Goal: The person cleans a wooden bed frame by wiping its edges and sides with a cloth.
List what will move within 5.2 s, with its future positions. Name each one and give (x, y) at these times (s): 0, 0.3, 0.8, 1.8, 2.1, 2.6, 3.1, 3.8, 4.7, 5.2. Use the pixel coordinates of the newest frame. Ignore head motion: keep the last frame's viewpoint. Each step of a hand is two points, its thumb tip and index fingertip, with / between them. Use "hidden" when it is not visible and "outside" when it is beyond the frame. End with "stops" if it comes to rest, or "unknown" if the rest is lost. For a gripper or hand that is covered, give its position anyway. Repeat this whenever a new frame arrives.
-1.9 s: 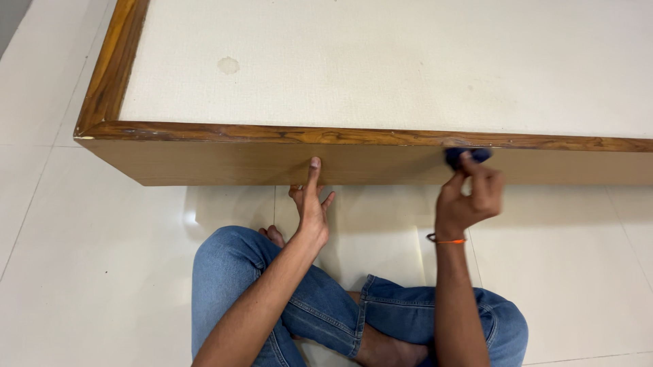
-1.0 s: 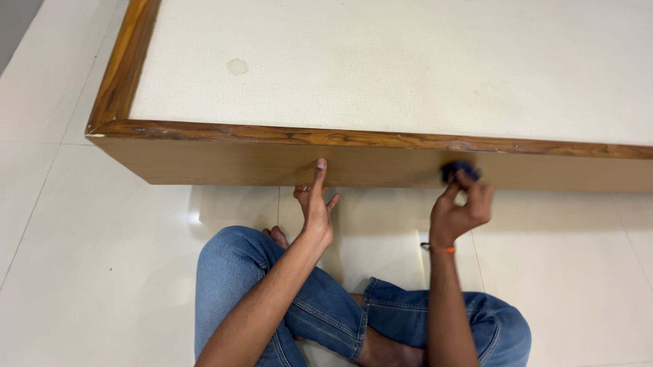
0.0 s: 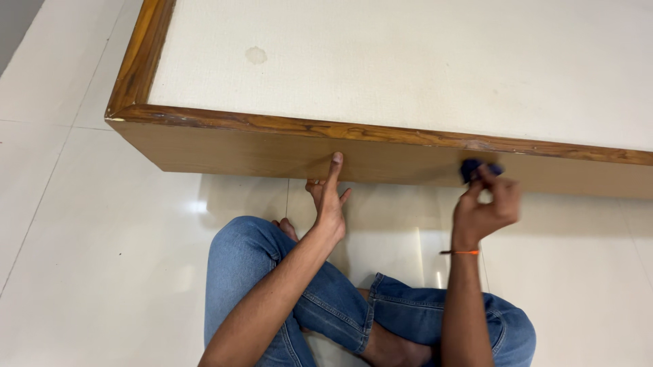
dark blue cloth: (477, 169) (449, 128) (567, 145) (587, 145) (479, 129) (417, 132) (576, 148) (412, 132) (432, 134) (439, 138)
right hand: (483, 179)/(483, 169) (455, 142)/(443, 122) (566, 155)/(568, 143) (578, 149)/(585, 147) (482, 140)/(482, 138) (420, 140)/(415, 131) (572, 152)/(581, 145) (415, 133)/(411, 126) (420, 137)/(423, 129) (433, 139)/(434, 133)

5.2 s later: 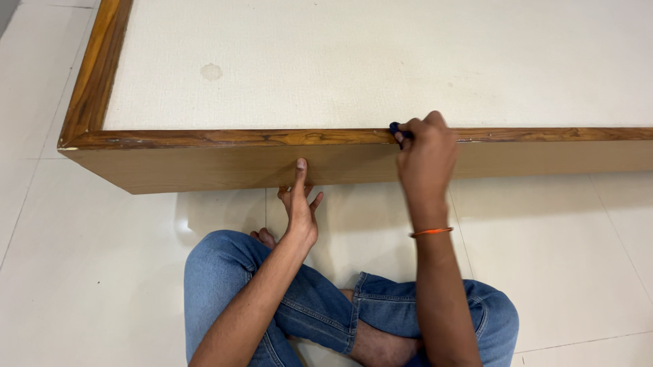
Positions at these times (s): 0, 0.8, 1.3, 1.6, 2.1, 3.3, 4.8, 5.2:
dark blue cloth: (399, 134) (396, 130) (472, 135) (516, 127) (511, 131) (352, 132) (401, 148) (513, 154)
right hand: (393, 135)/(393, 129) (379, 133)/(382, 125) (471, 129)/(481, 121) (515, 128)/(523, 123) (496, 129)/(505, 125) (356, 137)/(355, 131) (400, 155)/(394, 152) (516, 151)/(521, 156)

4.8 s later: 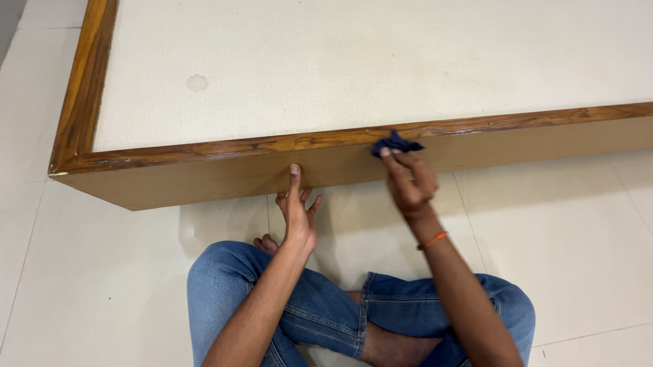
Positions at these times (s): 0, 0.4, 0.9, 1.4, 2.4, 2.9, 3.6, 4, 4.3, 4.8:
dark blue cloth: (394, 144) (516, 140) (420, 160) (371, 184) (391, 186) (380, 198) (408, 172) (385, 199) (432, 144) (437, 142)
left hand: (297, 172)/(285, 185) (296, 172)/(281, 186) (293, 174)/(286, 182) (327, 178)/(329, 179) (312, 174)/(313, 179) (310, 172)/(317, 179) (305, 172)/(312, 183) stops
right hand: (394, 151)/(387, 149) (519, 136)/(525, 141) (414, 161)/(416, 168) (377, 194)/(366, 187) (402, 183)/(395, 180) (392, 196)/(388, 192) (420, 181)/(415, 178) (397, 191)/(394, 191) (428, 151)/(431, 152) (438, 151)/(442, 154)

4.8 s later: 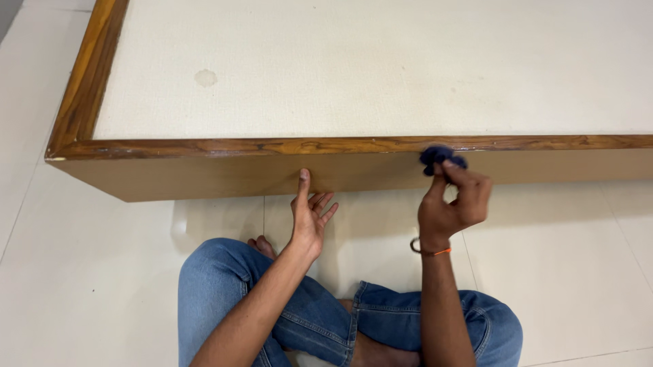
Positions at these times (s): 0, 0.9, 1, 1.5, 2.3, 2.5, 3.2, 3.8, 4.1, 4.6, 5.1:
dark blue cloth: (440, 158) (395, 208) (418, 184) (410, 196) (456, 152) (399, 220) (460, 172) (467, 166) (413, 200) (429, 183) (421, 178)
right hand: (440, 167)/(444, 171) (409, 204)/(406, 199) (428, 192)/(427, 192) (417, 203)/(417, 201) (455, 160)/(460, 164) (417, 205)/(416, 206) (461, 183)/(462, 183) (467, 173)/(472, 179) (424, 201)/(421, 195) (428, 192)/(426, 188) (421, 190)/(418, 185)

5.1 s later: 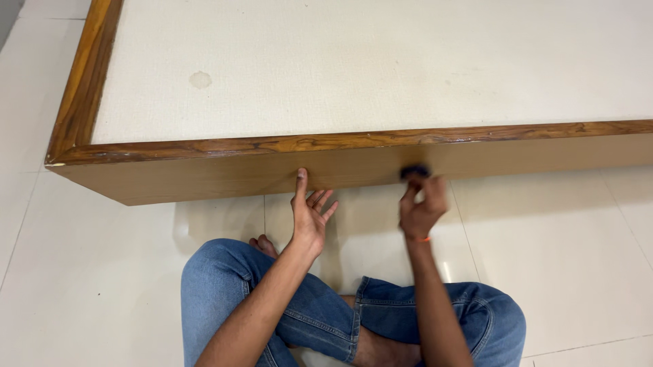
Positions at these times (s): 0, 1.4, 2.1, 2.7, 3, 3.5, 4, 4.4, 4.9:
dark blue cloth: (414, 171) (452, 157) (387, 192) (372, 210) (411, 156) (424, 156) (428, 153) (420, 165) (404, 173)
right hand: (416, 183)/(412, 178) (451, 164)/(455, 166) (394, 197)/(390, 193) (381, 201)/(378, 200) (410, 165)/(416, 166) (427, 164)/(433, 166) (431, 166)/(439, 168) (430, 174)/(434, 176) (415, 182)/(412, 181)

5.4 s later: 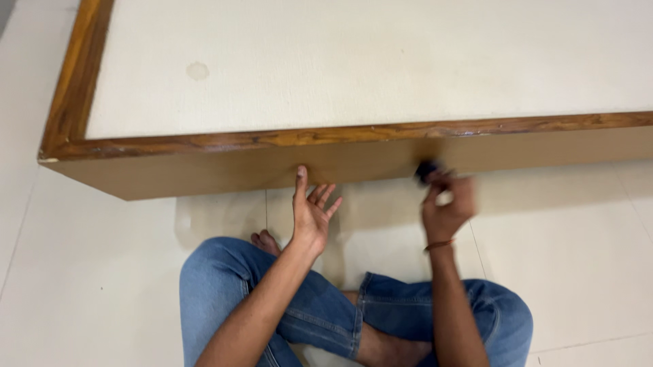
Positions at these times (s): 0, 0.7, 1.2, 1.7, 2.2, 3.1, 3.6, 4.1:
dark blue cloth: (428, 170) (454, 153) (457, 155) (461, 152) (454, 145) (466, 150) (441, 171) (448, 164)
left hand: (301, 174)/(303, 174) (306, 172)/(307, 176) (308, 172)/(307, 177) (306, 172)/(307, 176) (302, 173)/(307, 178) (302, 174)/(305, 179) (302, 172)/(310, 179) (301, 172)/(315, 179)
right hand: (439, 178)/(436, 179) (460, 159)/(466, 161) (464, 160)/(468, 161) (465, 160)/(468, 163) (459, 152)/(463, 154) (479, 159)/(479, 164) (456, 175)/(453, 174) (460, 173)/(458, 169)

